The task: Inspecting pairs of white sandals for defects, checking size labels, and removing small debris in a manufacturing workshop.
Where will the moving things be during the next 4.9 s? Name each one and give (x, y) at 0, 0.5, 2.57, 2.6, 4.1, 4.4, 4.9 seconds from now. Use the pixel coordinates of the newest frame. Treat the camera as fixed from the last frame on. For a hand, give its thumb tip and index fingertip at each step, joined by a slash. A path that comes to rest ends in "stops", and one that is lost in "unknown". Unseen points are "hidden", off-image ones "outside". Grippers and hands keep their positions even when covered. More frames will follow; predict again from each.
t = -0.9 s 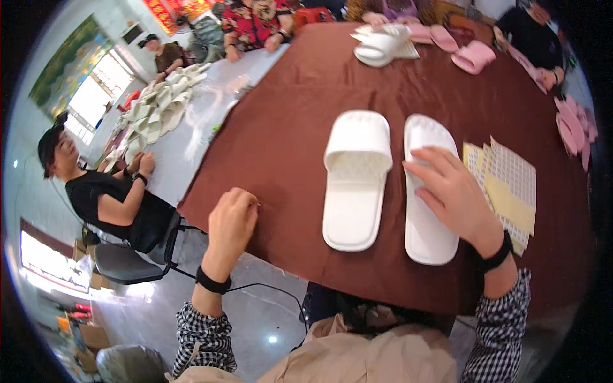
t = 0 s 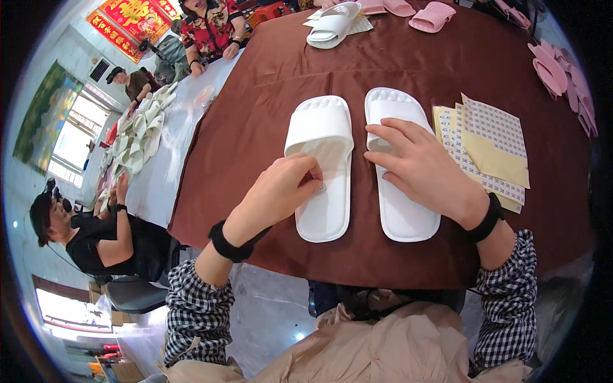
small size 40 sticker: (322, 188) (322, 185) hidden hidden (323, 185) (324, 186) (318, 175)
left hand: (319, 186)/(315, 181) (318, 186)/(315, 181) (321, 226)/(321, 192) (322, 227)/(320, 192) (324, 225)/(323, 196) (322, 226)/(322, 196) (321, 241)/(321, 210)
right hand: (390, 178)/(373, 157) (391, 178)/(375, 158) (331, 182)/(337, 178) (331, 182)/(337, 178) (330, 181)/(334, 174) (328, 177)/(330, 168) (334, 171)/(331, 168)

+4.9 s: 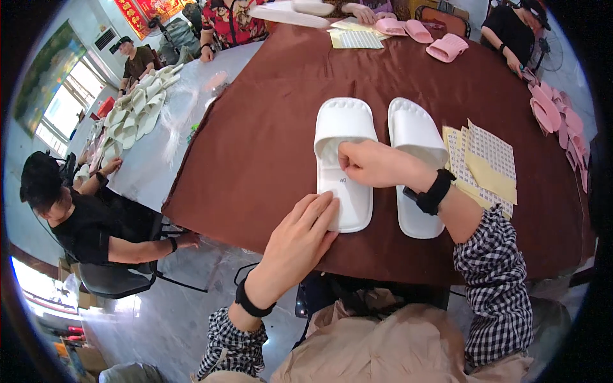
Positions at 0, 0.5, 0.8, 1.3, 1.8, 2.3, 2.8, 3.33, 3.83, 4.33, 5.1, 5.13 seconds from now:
tiny white paper scrap: hidden hidden hidden hidden (301, 272) (332, 191) (340, 188) (351, 214) (231, 241) (207, 217) hidden hidden
left hand: (333, 233)/(339, 202) (305, 282)/(308, 274) (314, 280)/(321, 267) (309, 283)/(316, 270) (290, 268)/(290, 264) (325, 195)/(326, 191) (338, 196)/(337, 183) (348, 224)/(345, 216) (233, 247)/(230, 245) (222, 230)/(223, 227) (318, 194)/(318, 171) (318, 195)/(317, 171)
right hand: (349, 168)/(346, 166) (348, 160)/(347, 158) (350, 158)/(349, 161) (346, 161)/(350, 159) (348, 160)/(350, 159) (344, 188)/(331, 192) (347, 186)/(344, 186) (357, 211)/(353, 201) (402, 161)/(395, 161) (426, 119)/(422, 115) (413, 170)/(406, 125) (413, 170)/(407, 125)

